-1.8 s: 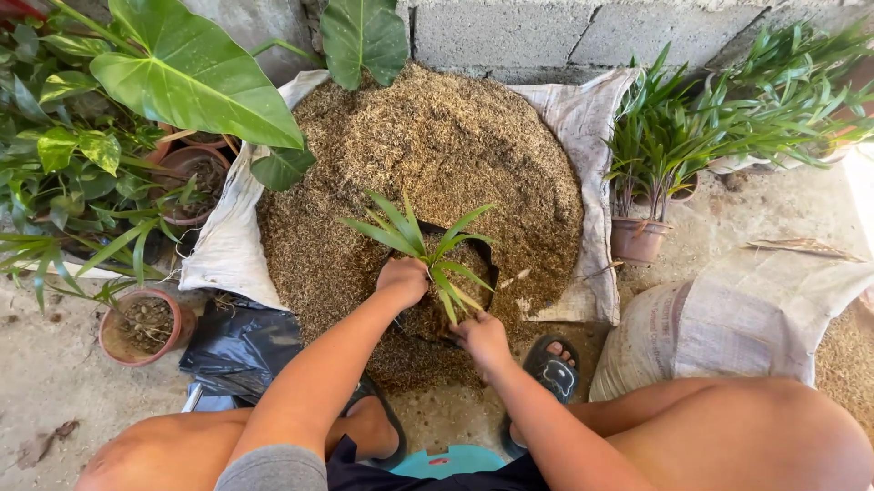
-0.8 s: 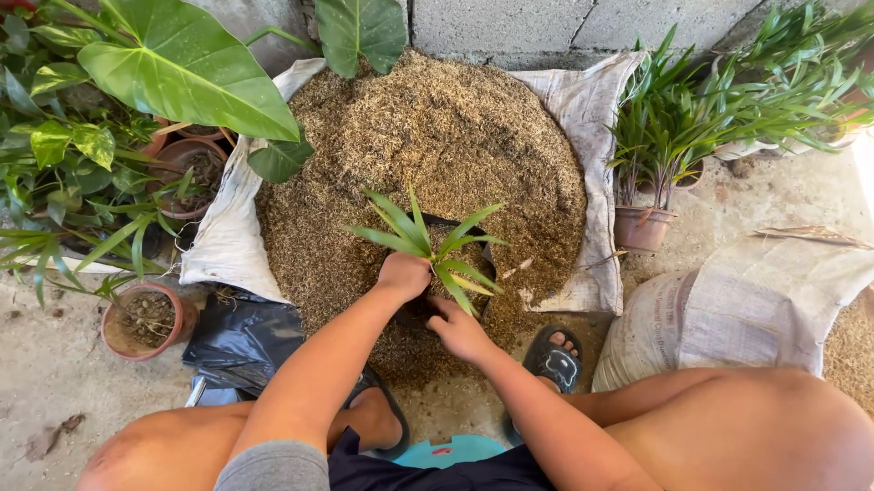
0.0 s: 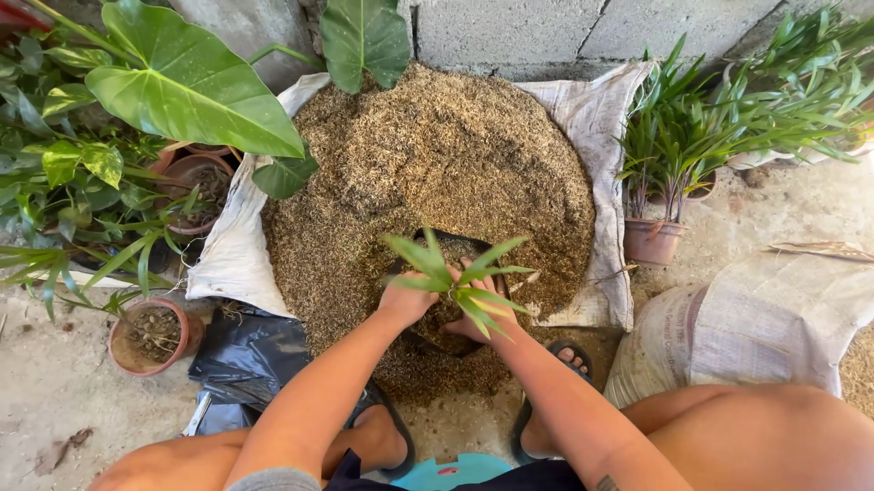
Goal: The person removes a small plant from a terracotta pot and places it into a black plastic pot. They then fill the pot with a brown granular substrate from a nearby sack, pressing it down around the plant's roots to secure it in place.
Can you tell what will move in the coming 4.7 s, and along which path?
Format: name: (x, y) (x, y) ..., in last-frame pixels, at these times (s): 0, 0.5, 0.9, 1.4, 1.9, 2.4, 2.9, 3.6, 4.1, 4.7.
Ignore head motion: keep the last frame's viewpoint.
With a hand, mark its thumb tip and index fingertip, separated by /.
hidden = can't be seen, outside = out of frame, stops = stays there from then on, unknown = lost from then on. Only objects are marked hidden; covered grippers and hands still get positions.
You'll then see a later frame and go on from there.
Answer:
small palm seedling: (453, 284) (455, 293) (449, 289) (447, 294) (453, 301) (454, 303) (448, 294) stops
left hand: (442, 290)/(429, 299) (437, 290)/(428, 302) (440, 288)/(434, 293) (434, 295)/(426, 302) (436, 305)/(425, 308) (435, 304)/(419, 315) (432, 283)/(425, 290) (401, 264)/(414, 236) (396, 263)/(415, 234) (398, 329)/(380, 335)
right hand: (437, 329)/(446, 264) (447, 301)/(458, 256) (432, 327)/(448, 271) (517, 191)/(531, 193) (485, 155)/(479, 183) (464, 171)/(446, 186) (485, 158)/(463, 176) (464, 194)/(441, 207) (418, 256)/(426, 270) (545, 220)/(559, 224)

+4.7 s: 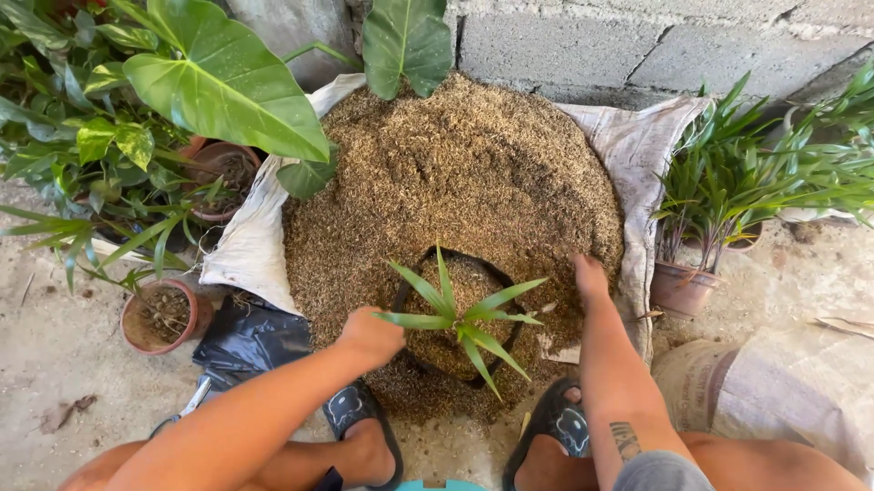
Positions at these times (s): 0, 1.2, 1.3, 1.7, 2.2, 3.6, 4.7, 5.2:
black plastic pot: (457, 315) (456, 320) (456, 320) (458, 320) (452, 317) (447, 333) (462, 326) (462, 326)
left hand: (401, 348)/(383, 352) (410, 371)/(426, 370) (412, 376)/(436, 373) (422, 390)/(428, 386) (430, 390)/(434, 389) (452, 421)/(466, 406) (451, 348)/(452, 303) (459, 330)/(437, 350)
right hand: (569, 254)/(583, 258) (509, 228)/(514, 235) (507, 228)/(510, 237) (514, 217)/(504, 229) (564, 250)/(534, 257) (485, 324)/(480, 343) (473, 322)/(465, 290) (460, 339)/(458, 315)

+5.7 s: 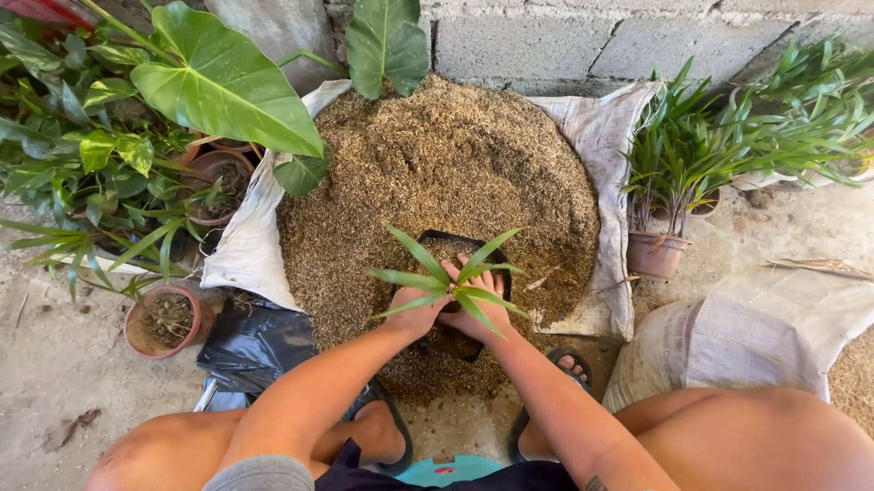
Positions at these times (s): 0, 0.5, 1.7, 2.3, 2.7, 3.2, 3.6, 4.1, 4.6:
small palm seedling: (452, 288) (457, 299) (447, 289) (435, 274) (442, 292) (419, 284) (437, 303) (443, 294) (443, 294)
black plastic pot: (456, 293) (456, 293) (450, 289) (447, 284) (441, 301) (433, 290) (441, 297) stops
left hand: (453, 289)/(445, 302) (451, 288)/(452, 292) (423, 327)/(421, 321) (416, 350)/(407, 347) (406, 298)/(398, 301) (376, 288)/(362, 311) (416, 290)/(407, 295) (446, 335)/(433, 269) (434, 328)/(435, 259)
right hand: (439, 317)/(443, 262) (434, 328)/(437, 264) (489, 291)/(479, 278) (488, 270)/(498, 286) (479, 304)/(494, 306) (495, 290)/(504, 305) (485, 281)/(499, 285) (442, 302)/(433, 270) (448, 303)/(435, 267)

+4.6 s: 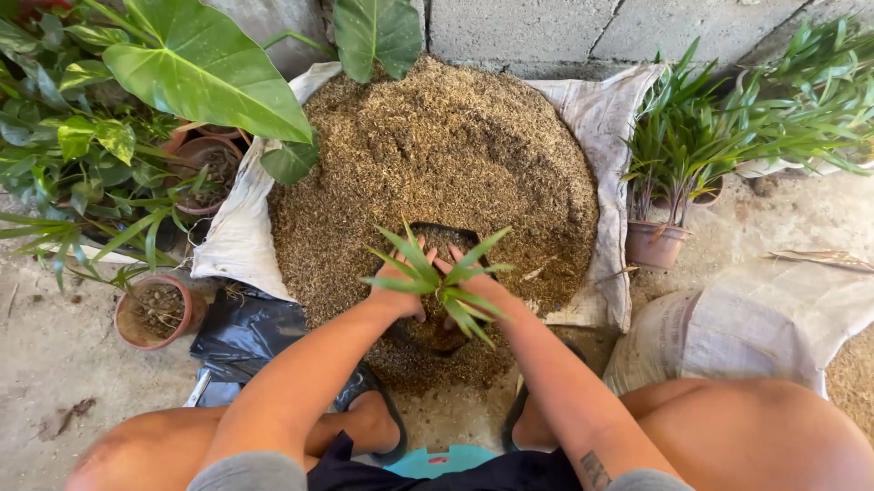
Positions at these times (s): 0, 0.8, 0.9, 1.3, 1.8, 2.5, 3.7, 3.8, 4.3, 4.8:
small palm seedling: (440, 286) (431, 242) (430, 253) (432, 286) (449, 285) (447, 290) (441, 312) (441, 312) (441, 270) (458, 295)
black plastic pot: (440, 286) (457, 298) (459, 302) (441, 300) (445, 306) stops
left hand: (430, 325)/(432, 254) (426, 339)/(415, 337) (433, 349)/(422, 352) (426, 366)/(417, 360) (447, 305)/(435, 303) (452, 306)/(438, 307) (461, 320)/(440, 283) (459, 317)/(438, 286) (449, 307)/(421, 302) (444, 316)/(436, 312)
right hand: (444, 300)/(431, 263) (499, 248)/(497, 260) (495, 255)/(496, 265) (483, 267)/(483, 281) (456, 290)/(467, 295) (436, 347)/(445, 287) (460, 311)/(453, 288) (474, 317)/(449, 295) (446, 345)/(449, 272) (438, 351)/(445, 270)

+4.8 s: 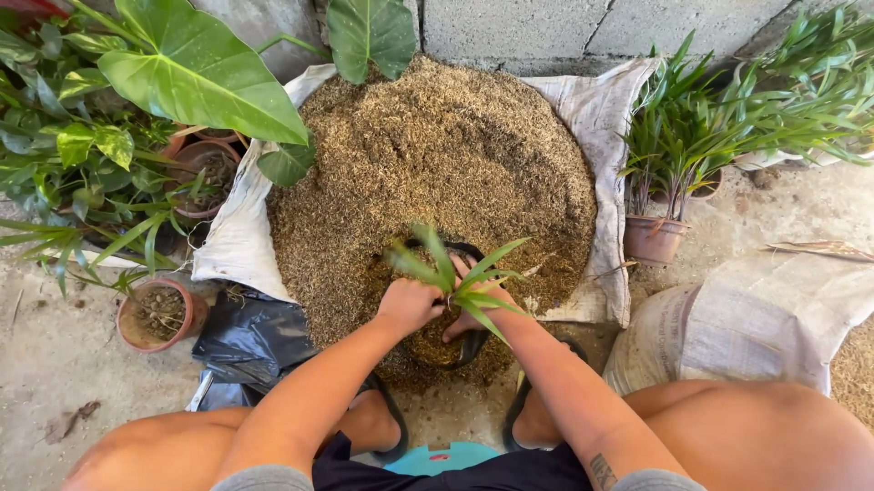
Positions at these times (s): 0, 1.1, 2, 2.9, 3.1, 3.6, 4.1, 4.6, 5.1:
left hand: (441, 311)/(433, 308) (443, 307)/(430, 315) (444, 338)/(421, 305) (375, 309)/(410, 281) (379, 311)/(401, 283) (377, 302)/(401, 263) (407, 266)/(419, 244) (427, 274)/(436, 267) (406, 296)/(406, 301)
right hand: (435, 347)/(440, 266) (440, 351)/(442, 271) (439, 343)/(440, 274) (505, 192)/(512, 201) (476, 172)/(497, 193) (487, 175)/(467, 186) (440, 218)/(429, 235) (482, 275)/(469, 273) (482, 288)/(472, 277)

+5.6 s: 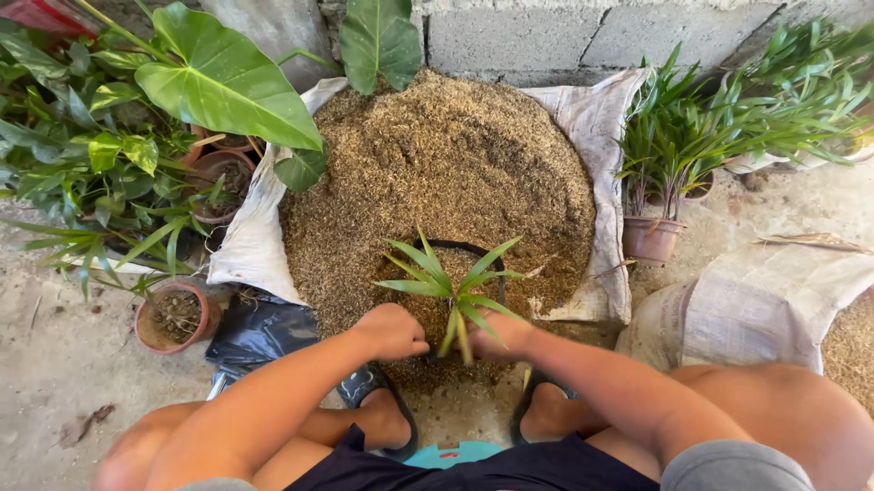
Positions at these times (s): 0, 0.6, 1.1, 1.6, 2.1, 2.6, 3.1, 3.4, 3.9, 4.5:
left hand: (428, 347)/(413, 352) (414, 308)/(401, 318) (394, 294)/(383, 310) (402, 295)/(393, 317) (435, 293)/(441, 287) (456, 321)/(455, 262) (439, 338)/(436, 260) (441, 332)/(441, 287) (429, 377)/(435, 352) (444, 293)/(445, 296)
right hand: (465, 352)/(463, 345) (470, 345)/(471, 332) (494, 284)/(516, 303) (511, 283)/(525, 295) (472, 294)/(485, 286) (456, 309)/(451, 267) (441, 315)/(455, 265) (475, 292)/(459, 270) (473, 319)/(471, 312) (462, 305)/(465, 296)

